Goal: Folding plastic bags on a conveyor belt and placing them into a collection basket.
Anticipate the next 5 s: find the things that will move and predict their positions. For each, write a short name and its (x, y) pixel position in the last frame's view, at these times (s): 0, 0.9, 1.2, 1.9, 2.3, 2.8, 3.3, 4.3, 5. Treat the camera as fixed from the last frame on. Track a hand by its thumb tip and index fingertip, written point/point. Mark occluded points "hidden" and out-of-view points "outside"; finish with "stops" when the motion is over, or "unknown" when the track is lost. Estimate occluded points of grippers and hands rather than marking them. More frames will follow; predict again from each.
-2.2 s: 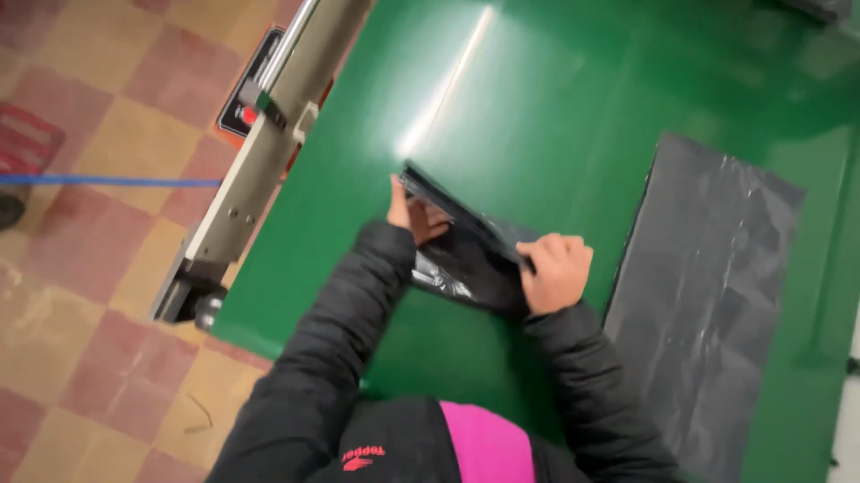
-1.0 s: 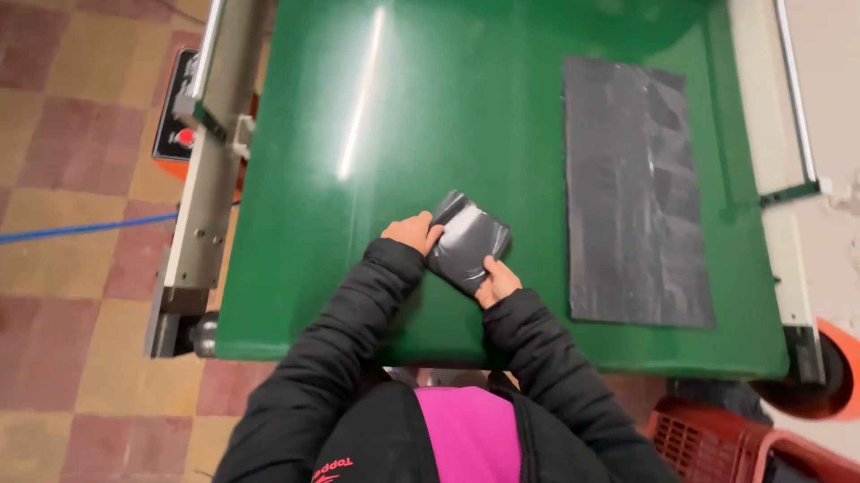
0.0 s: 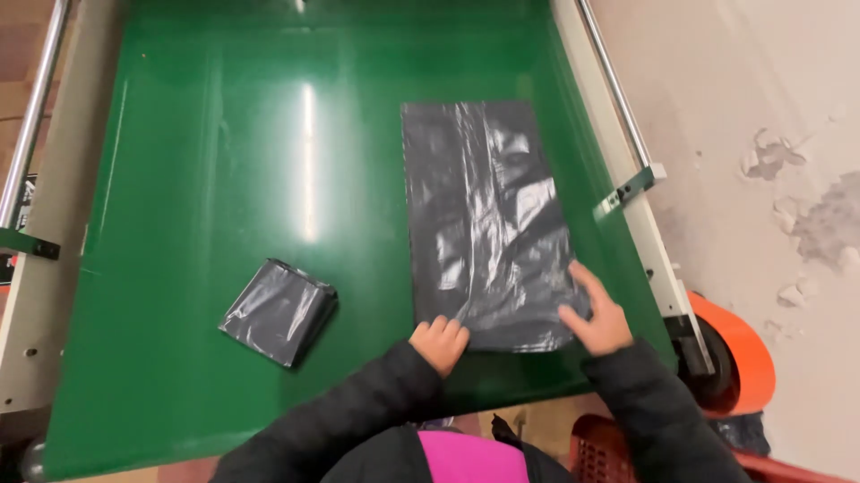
black plastic bag: (278, 313) (278, 313) (278, 313) (278, 313) (278, 313) (278, 313) (278, 313) (320, 310) (714, 478)
black plastic bag: (489, 225) (459, 239) (458, 238) (473, 265) (482, 274) (501, 292) (529, 309) (325, 302) (723, 475)
left hand: (458, 349)/(458, 338) (403, 180)/(396, 179) (426, 200)/(416, 188) (405, 282)/(380, 252) (428, 319)/(428, 313) (461, 253)/(468, 279) (502, 307)/(490, 300) (305, 279)/(284, 273) (586, 452)/(606, 433)
right hand: (563, 309)/(575, 269) (502, 177)/(519, 162) (488, 195)/(494, 178) (529, 289)/(520, 281) (507, 311)/(498, 286) (514, 335)/(512, 343) (540, 326)/(540, 319) (331, 313)/(360, 268) outside

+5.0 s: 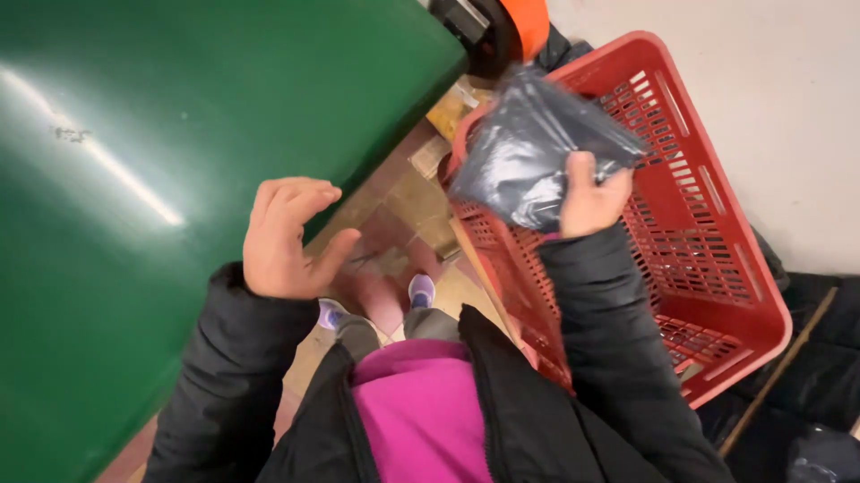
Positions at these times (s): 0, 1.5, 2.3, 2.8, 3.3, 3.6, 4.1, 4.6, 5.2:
black plastic bag: hidden outside outside outside (13, 368) (37, 362) (68, 294) (16, 300) (31, 309)
left hand: (353, 225)/(329, 195) (340, 316)/(331, 308) unknown
right hand: (577, 154)/(586, 134) (444, 176)/(431, 155) unknown

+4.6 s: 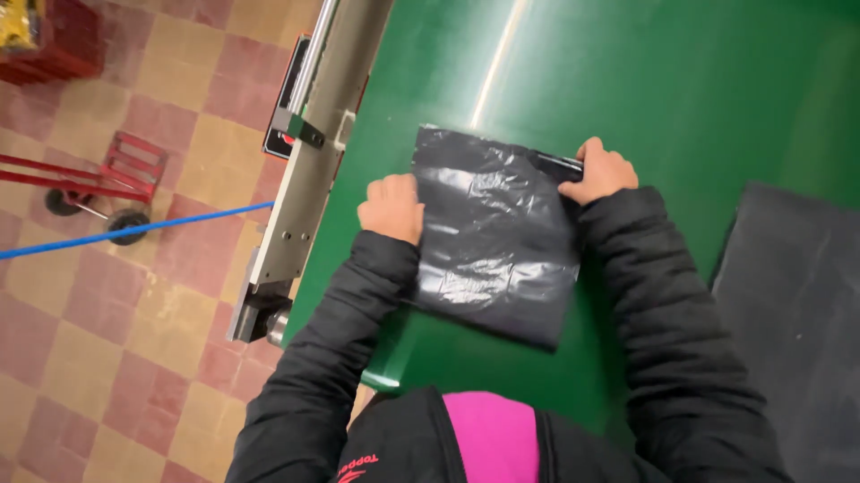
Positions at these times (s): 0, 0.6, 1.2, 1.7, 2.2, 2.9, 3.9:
black plastic bag: (493, 235) (490, 248) (495, 283) (534, 283) (513, 281) stops
black plastic bag: (795, 335) (795, 335) (795, 335) (795, 335) (784, 358) (783, 380) (820, 310)
left hand: (432, 202)/(417, 195) (401, 170)/(453, 182) (438, 302)/(444, 292) (499, 257)/(492, 245) (572, 421)/(608, 400) outside (803, 301)/(810, 272)
right hand: (566, 181)/(585, 151) (564, 286)/(558, 279) (479, 333)/(473, 298) (544, 307)/(541, 290) (644, 459)/(622, 433) outside/(858, 481) outside

